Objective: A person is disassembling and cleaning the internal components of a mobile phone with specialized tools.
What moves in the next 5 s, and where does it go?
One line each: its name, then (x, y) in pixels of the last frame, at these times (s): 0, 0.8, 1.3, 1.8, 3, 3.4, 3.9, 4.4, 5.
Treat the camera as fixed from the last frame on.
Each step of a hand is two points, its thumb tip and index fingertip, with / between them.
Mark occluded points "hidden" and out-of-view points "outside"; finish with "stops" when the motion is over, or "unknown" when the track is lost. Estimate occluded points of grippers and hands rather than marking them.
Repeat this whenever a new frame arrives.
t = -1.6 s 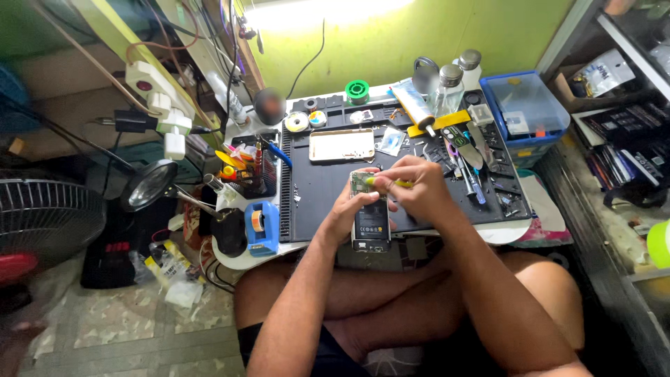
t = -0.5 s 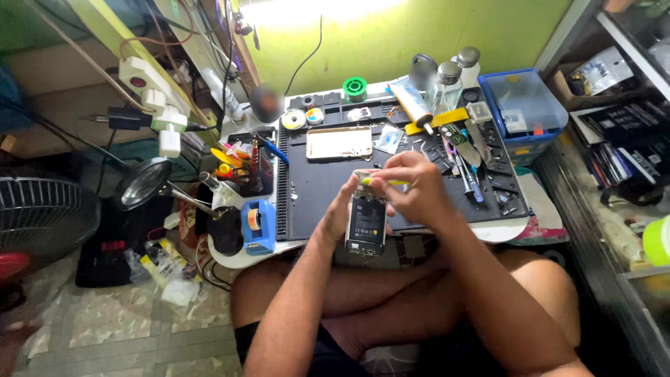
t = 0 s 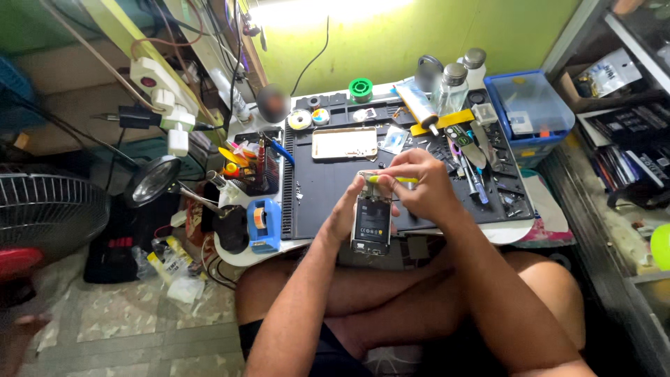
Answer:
small yellow-green cleaning brush: (393, 179) (382, 191) (387, 183) (383, 179) (384, 188) (384, 188) (384, 187) (385, 182) (380, 186)
left hand: (359, 178)/(382, 172) (363, 185)/(384, 176) (363, 184)/(385, 179) (353, 180)/(391, 190) (362, 192)/(388, 189) (362, 188)/(387, 182) (362, 189)/(387, 180) (357, 181)/(383, 173) (351, 176)/(386, 175)
right hand: (382, 179)/(381, 176) (368, 190)/(369, 187) (375, 185)/(376, 179) (377, 179)/(376, 176) (365, 190)/(363, 185) (368, 189)/(367, 186) (369, 189)/(367, 183) (372, 189)/(371, 179) (369, 192)/(367, 184)

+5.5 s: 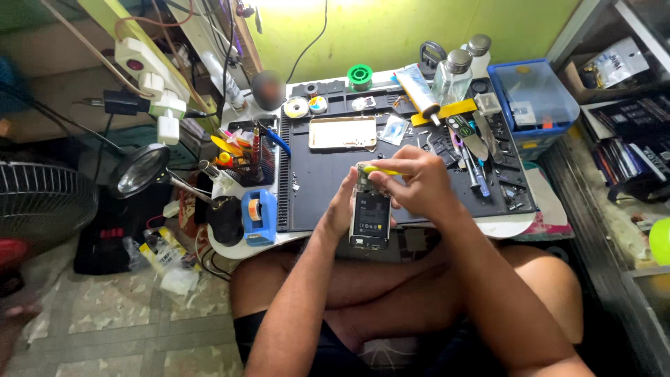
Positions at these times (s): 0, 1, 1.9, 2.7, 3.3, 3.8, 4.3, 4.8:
left hand: (351, 176)/(387, 175) (354, 176)/(382, 165) (356, 175)/(384, 165) (358, 172)/(382, 163) stops

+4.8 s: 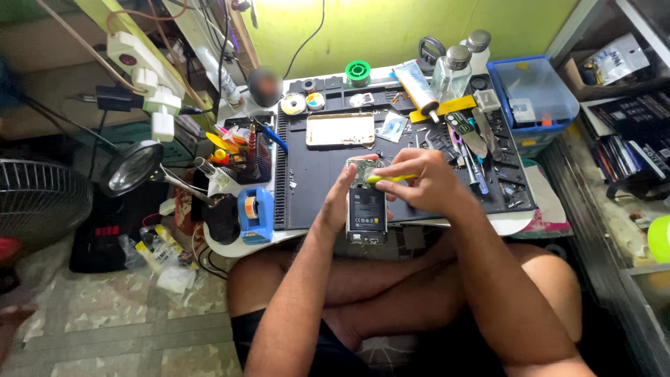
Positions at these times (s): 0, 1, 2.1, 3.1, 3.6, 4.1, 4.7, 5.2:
left hand: (350, 168)/(375, 157) (354, 169)/(374, 157) (355, 170)/(372, 157) (358, 172)/(372, 157) (359, 172)/(370, 156) (360, 174)/(371, 157) stops

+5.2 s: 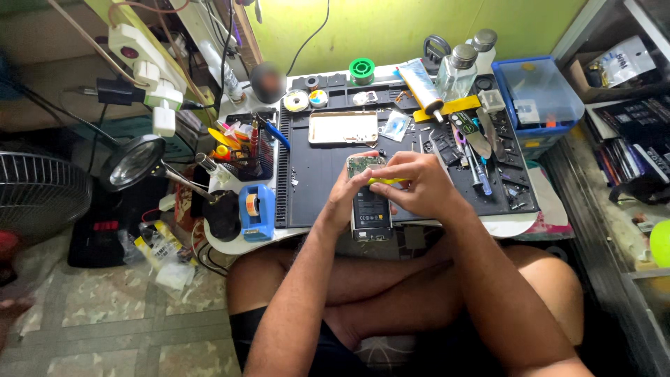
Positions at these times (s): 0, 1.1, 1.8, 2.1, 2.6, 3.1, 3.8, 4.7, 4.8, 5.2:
small yellow-green cleaning brush: (388, 181) (391, 177) (392, 172) (392, 172) (388, 171) (386, 170) (393, 175) (392, 175) (391, 175) (385, 166)
right hand: (375, 186)/(370, 176) (375, 181)/(370, 170) (377, 175)/(372, 163) (378, 175)/(373, 164) (376, 174)/(370, 163) (377, 172)/(374, 162) (373, 179)/(372, 172) (373, 178)/(371, 170) (373, 178)/(371, 171) (374, 170)/(370, 154)

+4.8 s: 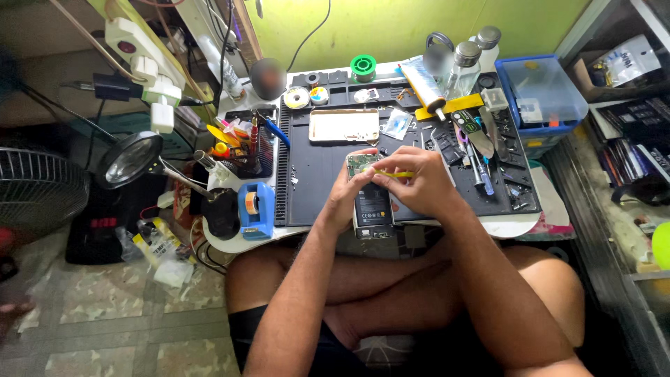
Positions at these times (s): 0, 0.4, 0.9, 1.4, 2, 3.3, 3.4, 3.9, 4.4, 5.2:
small yellow-green cleaning brush: (393, 174) (386, 164) stops
left hand: (374, 174)/(377, 149) (373, 179)/(371, 151) (373, 178)/(367, 151) stops
right hand: (374, 177)/(373, 170) (375, 169)/(372, 153) stops

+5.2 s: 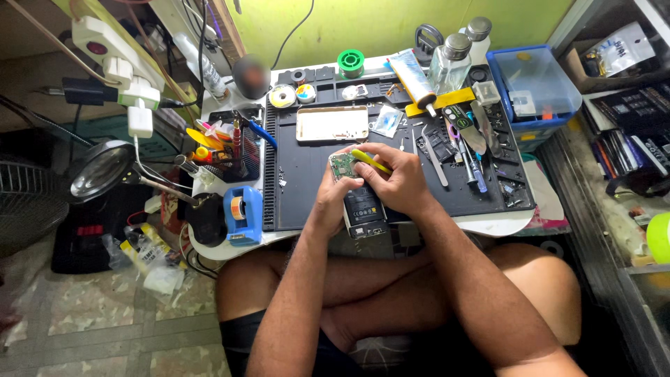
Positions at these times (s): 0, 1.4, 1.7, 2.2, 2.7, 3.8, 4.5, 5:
small yellow-green cleaning brush: (372, 161) (370, 163) (370, 162) (370, 161) (370, 161) (381, 167) (411, 135) (413, 159)
left hand: (360, 183)/(351, 149) (359, 178)/(352, 150) (351, 173)/(352, 149) (347, 168)/(352, 148) (339, 167)/(355, 150) (323, 160)/(346, 133) (320, 159)/(356, 138) (321, 158)/(328, 144)
right hand: (359, 166)/(356, 149) (358, 167)/(355, 148) (360, 166)/(355, 148) (358, 166)/(355, 149) (357, 166)/(354, 149) (366, 165)/(360, 154) (413, 136)/(409, 127) (408, 162)/(414, 152)

